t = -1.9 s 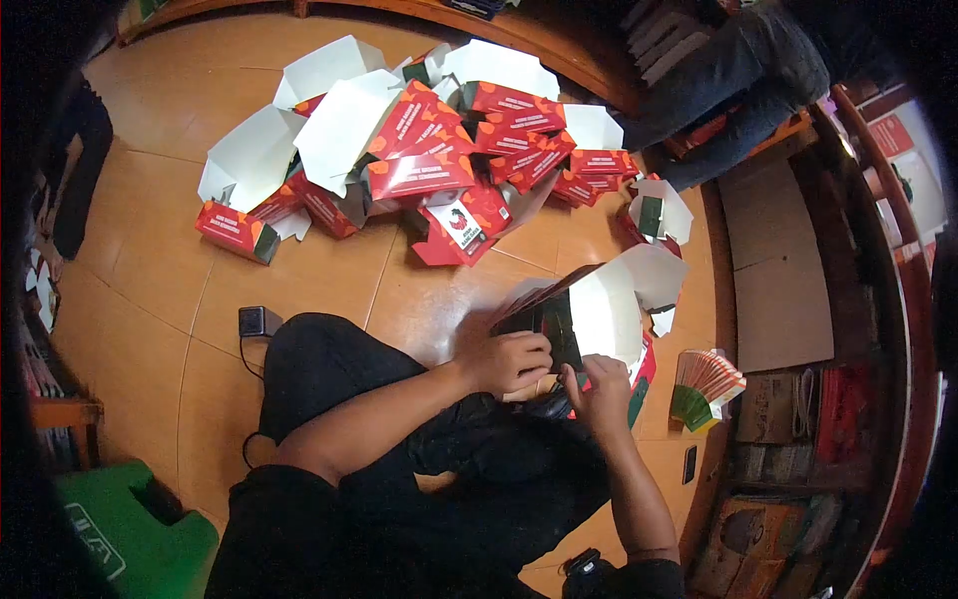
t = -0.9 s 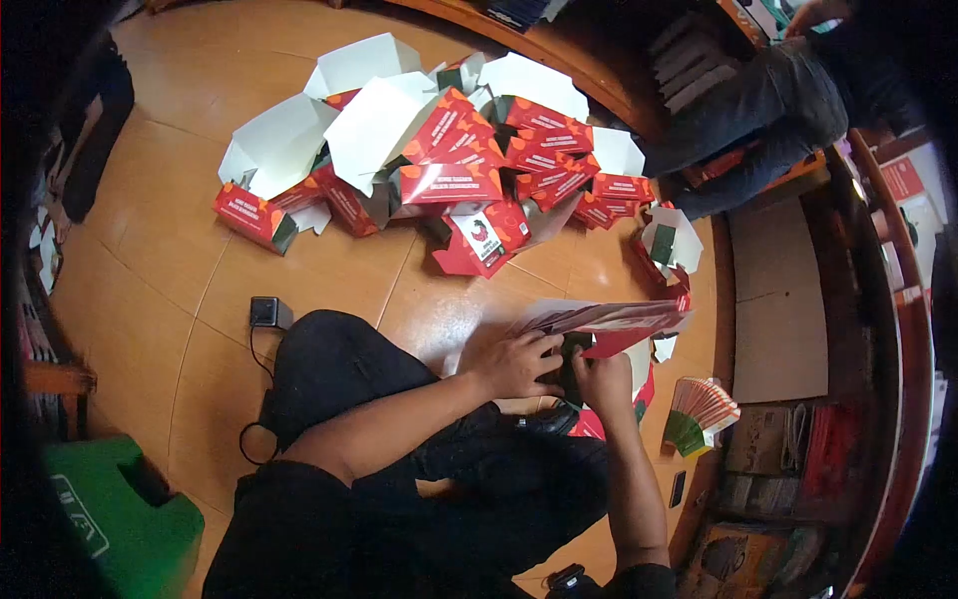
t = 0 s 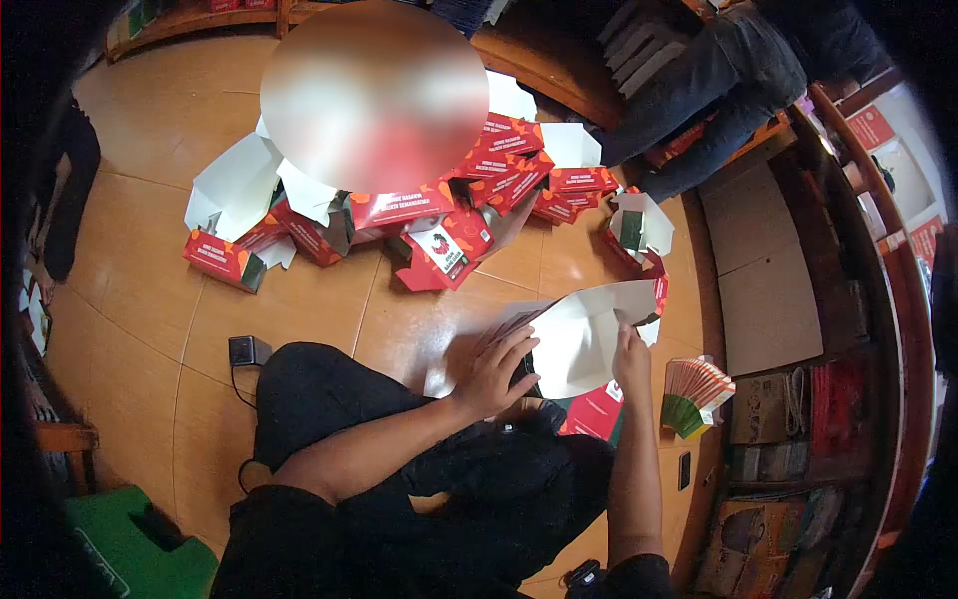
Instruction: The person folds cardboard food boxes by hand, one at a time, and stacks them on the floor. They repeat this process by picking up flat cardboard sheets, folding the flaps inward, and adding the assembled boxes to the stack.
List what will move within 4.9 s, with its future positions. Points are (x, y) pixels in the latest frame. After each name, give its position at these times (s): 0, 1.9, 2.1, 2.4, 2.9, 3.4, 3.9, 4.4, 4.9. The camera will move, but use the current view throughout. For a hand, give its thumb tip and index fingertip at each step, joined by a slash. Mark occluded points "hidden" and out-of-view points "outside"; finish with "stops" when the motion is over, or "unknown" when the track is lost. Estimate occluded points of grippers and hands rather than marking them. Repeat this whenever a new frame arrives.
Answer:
stack of nested red food boxes: (561, 347) (554, 347) (548, 349) (525, 349) (542, 344) (547, 349) (552, 352) stops
red and green food box: hidden (639, 133) (691, 369) (593, 340) stops
left hand: (535, 378)/(535, 342) (540, 400)/(537, 392) (538, 396)/(535, 384) (536, 396)/(536, 378) (535, 391)/(530, 378) (531, 399)/(533, 386) (533, 400)/(528, 365) (535, 402)/(528, 358) (534, 401)/(528, 352)
right hand: (624, 325)/(618, 334) (654, 241)/(659, 209) (682, 434)/(673, 396) (596, 389)/(595, 381) (574, 395)/(573, 387) (546, 400)/(558, 393) (549, 347)/(556, 340) (549, 348)/(549, 335) (540, 345)/(546, 342)

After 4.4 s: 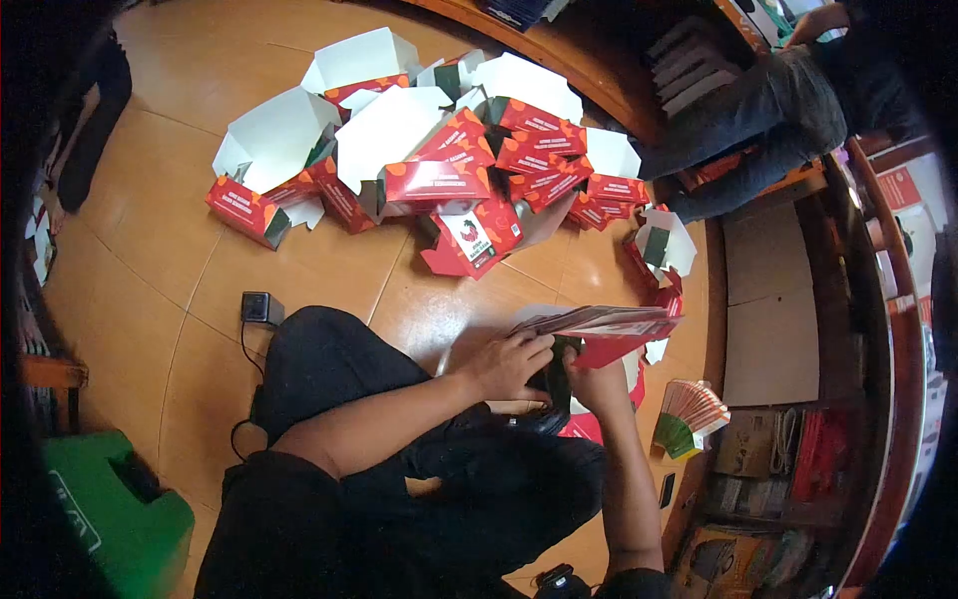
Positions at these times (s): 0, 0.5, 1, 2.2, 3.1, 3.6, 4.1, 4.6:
stack of nested red food boxes: (572, 353) (576, 354) (579, 347) (565, 357) (533, 344) (546, 344) (558, 350) (559, 348)
red and green food box: (416, 135) (416, 135) (416, 135) (416, 135) (404, 150) (457, 29) (642, 366) (607, 342)
left hand: (545, 402)/(546, 357) (545, 400)/(547, 350) (546, 392)/(547, 346) (554, 368)/(528, 357) (566, 388)/(564, 358) (562, 387)/(558, 367) (550, 400)/(553, 381) (548, 398)/(548, 384)
right hand: (569, 351)/(571, 338) (560, 346)/(565, 344) (592, 337)/(585, 349) (645, 352)/(638, 354) (433, 169)/(434, 147) (472, 83)/(475, 78) (632, 425)/(640, 427) (608, 391)/(611, 387)

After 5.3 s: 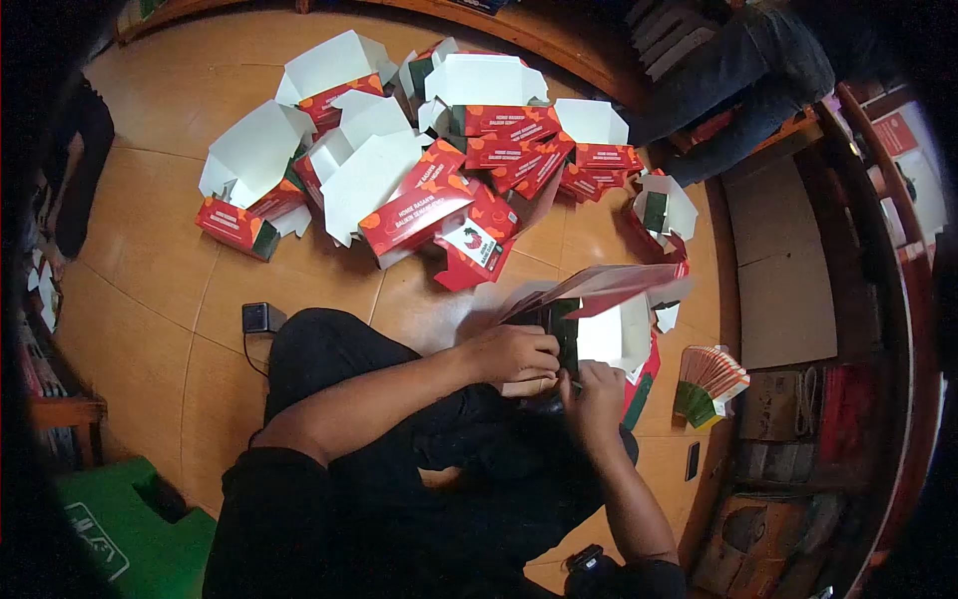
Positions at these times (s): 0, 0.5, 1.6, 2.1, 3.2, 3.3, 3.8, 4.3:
stack of nested red food boxes: (557, 326) (566, 331) (572, 327) (575, 330) (603, 330) (611, 332) (584, 339) (565, 335)
red and green food box: (401, 201) (401, 201) (401, 201) (401, 201) (404, 202) (406, 209) (491, 73) (668, 386)
left hand: (550, 380)/(550, 369) (550, 376)/(542, 342) (556, 346)/(543, 319) (561, 313)/(541, 334) (534, 354)/(535, 346) (550, 373)/(549, 356) (568, 385)/(561, 370) (563, 389)/(563, 366)
right hand: (565, 374)/(575, 376) (564, 330)/(570, 324) (642, 300)/(640, 306) (639, 325)/(635, 345) (402, 194)/(405, 192) (401, 193)/(406, 191) (565, 104)/(556, 103) (649, 456)/(654, 443)

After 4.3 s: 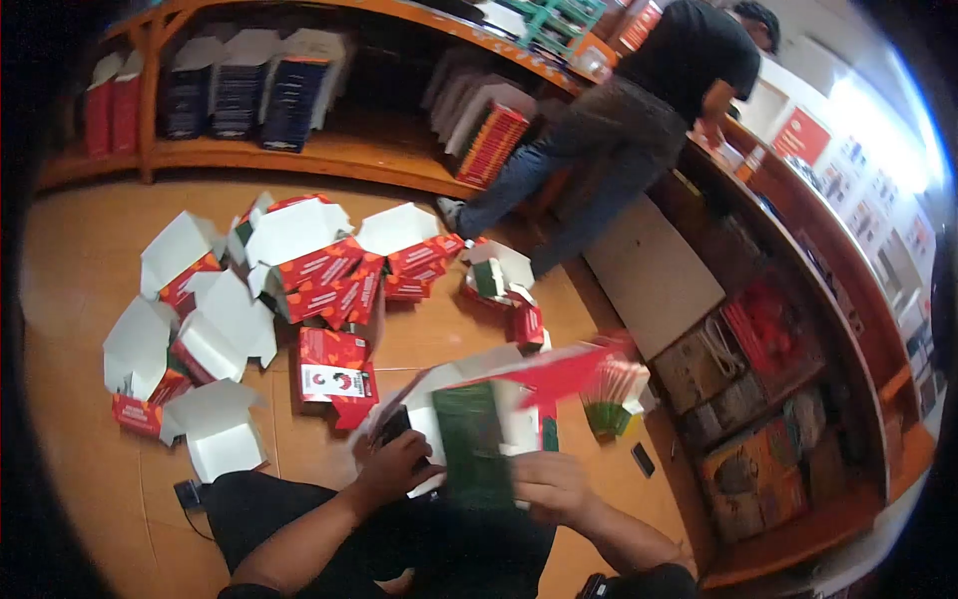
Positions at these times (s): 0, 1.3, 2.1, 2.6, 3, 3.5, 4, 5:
stack of nested red food boxes: (419, 427) (411, 425) (430, 424) (444, 426) (429, 430) (447, 422) (429, 429) (410, 429)
red and green food box: (494, 434) (456, 417) (457, 409) (460, 415) (448, 419) hidden hidden hidden
red and green food box: (219, 431) (219, 431) (219, 431) (219, 431) (219, 431) (208, 433) (423, 278) (461, 408)
left hand: (439, 470)/(430, 452) (426, 473)/(425, 464) (433, 473)/(410, 428) (434, 468)/(415, 426) (435, 465)/(425, 431) (437, 468)/(433, 430) (435, 470)/(431, 452) (437, 469)/(431, 458)
right hand: (516, 494)/(505, 483) (435, 459)/(446, 460) (416, 419)/(431, 432) (492, 381)/(496, 385) (409, 403)/(413, 401) (230, 391)/(235, 379) (518, 267)/(512, 258) (458, 459)/(468, 442)

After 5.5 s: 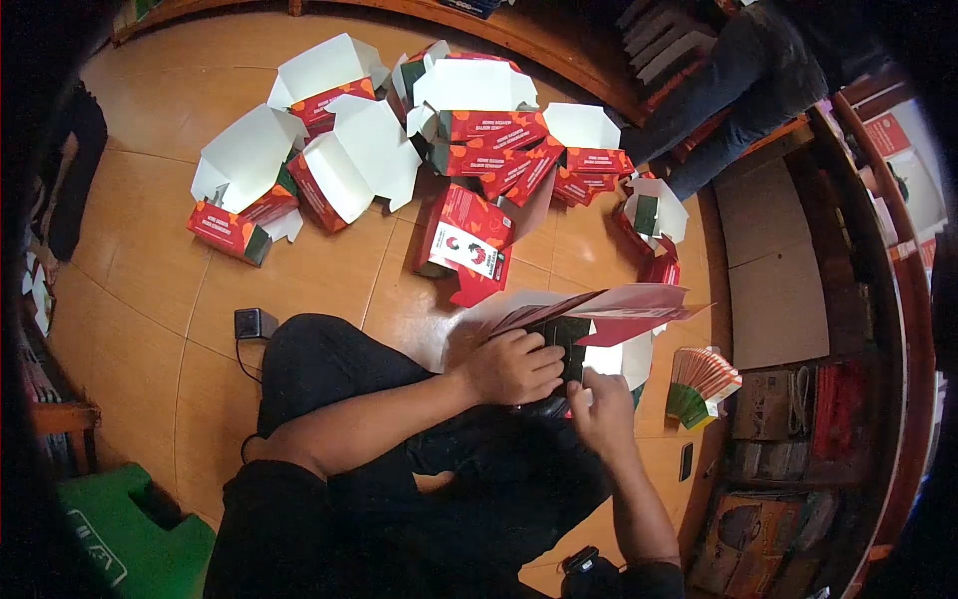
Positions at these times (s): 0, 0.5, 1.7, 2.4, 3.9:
stack of nested red food boxes: (554, 337) (563, 342) (581, 346) (563, 345) (563, 345)
red and green food box: (467, 244) (467, 244) (458, 226) (465, 219) (568, 377)
left hand: (552, 383)/(553, 370) (555, 382)/(552, 348) (561, 402)/(578, 359) (460, 248)/(501, 194) (530, 338)/(538, 313)
right hand: (568, 382)/(581, 382) (564, 335)/(572, 339) (458, 249)/(468, 237) (497, 244)/(496, 245) (654, 385)/(657, 347)

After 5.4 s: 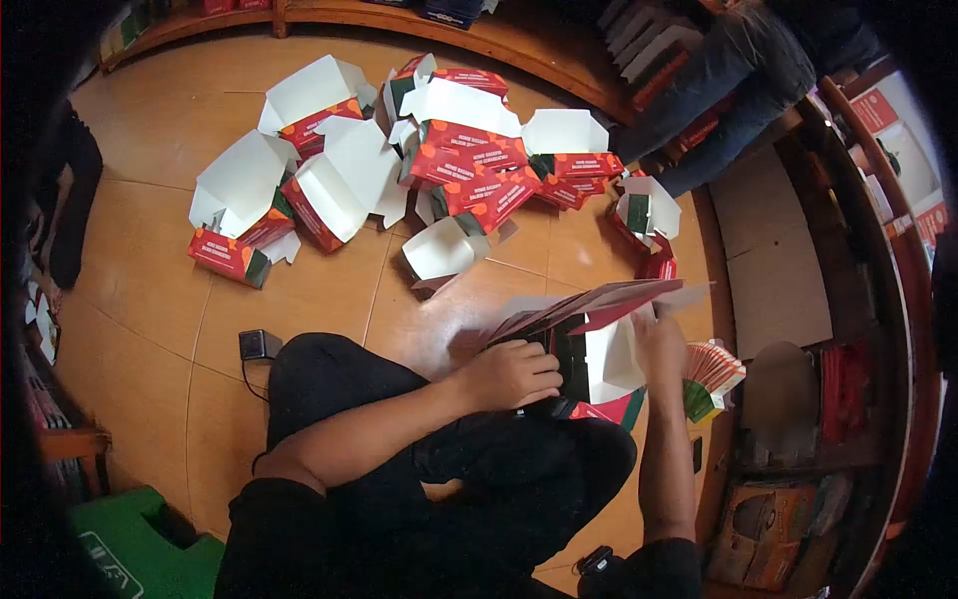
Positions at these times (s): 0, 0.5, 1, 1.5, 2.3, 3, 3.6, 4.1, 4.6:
stack of nested red food boxes: (546, 344) (554, 346) (553, 343) (578, 345) (571, 346) (571, 346) (571, 346) (571, 346) (547, 342)
red and green food box: (464, 123) (464, 123) (464, 123) (464, 123) (436, 283) (585, 329) (590, 448) (610, 412) (623, 337)
left hand: (551, 397)/(552, 385) (549, 395)/(550, 369) (551, 392)/(548, 347) (545, 394)/(547, 359) (519, 343)/(518, 354) (520, 309)/(528, 302) (561, 446)/(579, 417) (572, 445)/(582, 411) (554, 398)/(564, 380)
right hand: (639, 321)/(657, 315) (572, 381)/(580, 369) (561, 343)/(569, 354) (489, 333)/(503, 336) (498, 266)/(485, 258) (712, 343)/(716, 318) (660, 434)/(655, 396) (641, 423)/(648, 403) (646, 313)/(657, 315)

